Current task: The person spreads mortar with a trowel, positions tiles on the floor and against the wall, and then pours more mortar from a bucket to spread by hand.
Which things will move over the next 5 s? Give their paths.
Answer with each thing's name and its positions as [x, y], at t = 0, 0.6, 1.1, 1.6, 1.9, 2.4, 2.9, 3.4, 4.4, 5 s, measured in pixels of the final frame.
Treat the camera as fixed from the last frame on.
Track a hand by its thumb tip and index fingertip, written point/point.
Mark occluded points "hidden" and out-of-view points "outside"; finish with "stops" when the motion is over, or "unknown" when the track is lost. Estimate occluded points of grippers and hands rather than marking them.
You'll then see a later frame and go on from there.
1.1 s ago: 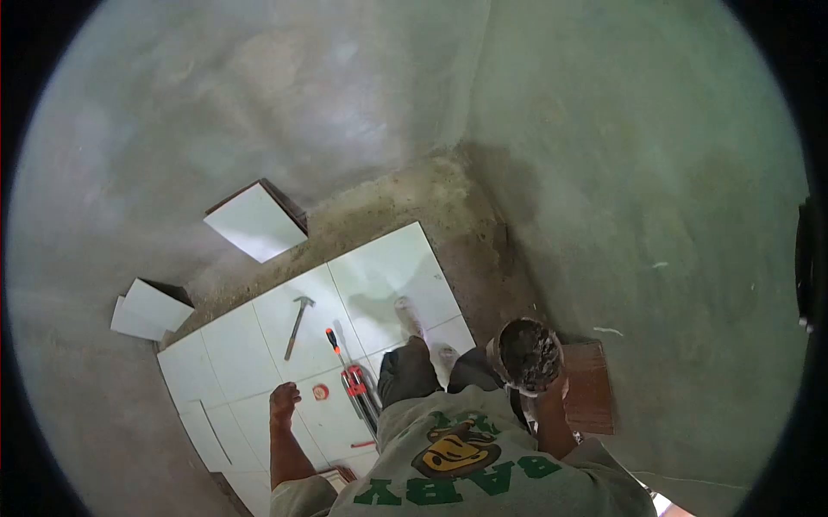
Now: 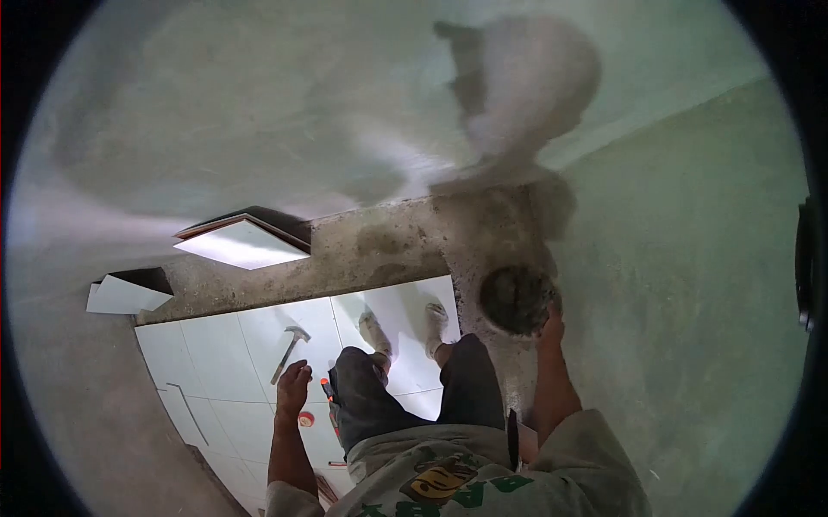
white plastic mortar bucket: [517, 300] [493, 252] [494, 251] [483, 248] [441, 238] [438, 232] [442, 230] [402, 238] [390, 239] [384, 238]
left hand: [304, 369]/[304, 364] [401, 271]/[404, 269] [506, 263]/[509, 264] [460, 238]/[460, 245] [412, 227]/[415, 232] [437, 245]/[427, 238] [440, 236]/[430, 233] [375, 238]/[368, 237] [353, 244]/[349, 250] [348, 246]/[345, 250]
right hand: [551, 307]/[544, 313] [505, 268]/[502, 274] [538, 277]/[535, 282] [528, 258]/[527, 265] [472, 247]/[474, 250] [460, 241]/[458, 244] [481, 232]/[477, 237] [432, 231]/[436, 239] [424, 221]/[425, 222] [408, 222]/[415, 221]

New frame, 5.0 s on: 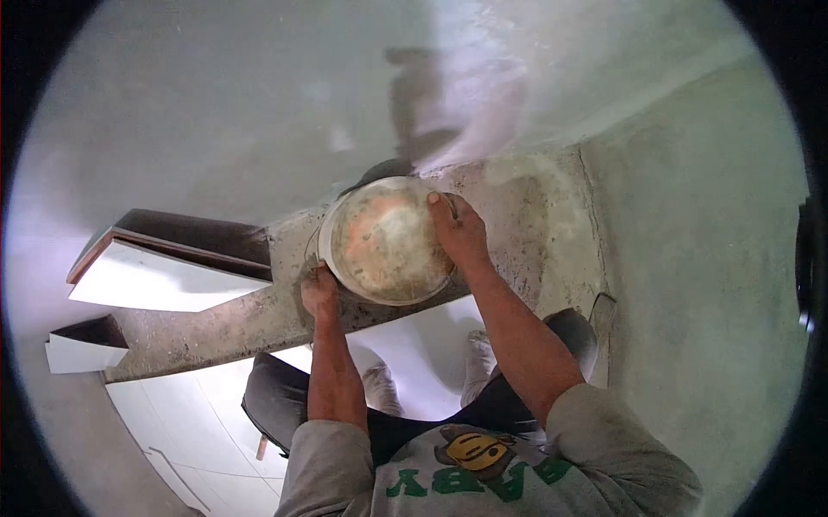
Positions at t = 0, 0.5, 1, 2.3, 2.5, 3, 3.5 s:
white plastic mortar bucket: [387, 240] [429, 218] [567, 195] [610, 237] [625, 235] [641, 273] [633, 381]
left hand: [324, 262]/[322, 268] [326, 234]/[323, 248] [490, 201]/[481, 217] [612, 206]/[592, 208] [518, 203]/[511, 206] [396, 257]/[396, 259] [412, 244]/[410, 244]
right hand: [436, 198]/[444, 198] [534, 165]/[519, 181] [666, 181]/[638, 180] [642, 228]/[615, 223] [661, 235]/[641, 237] [697, 276]/[683, 281] [680, 400]/[667, 404]

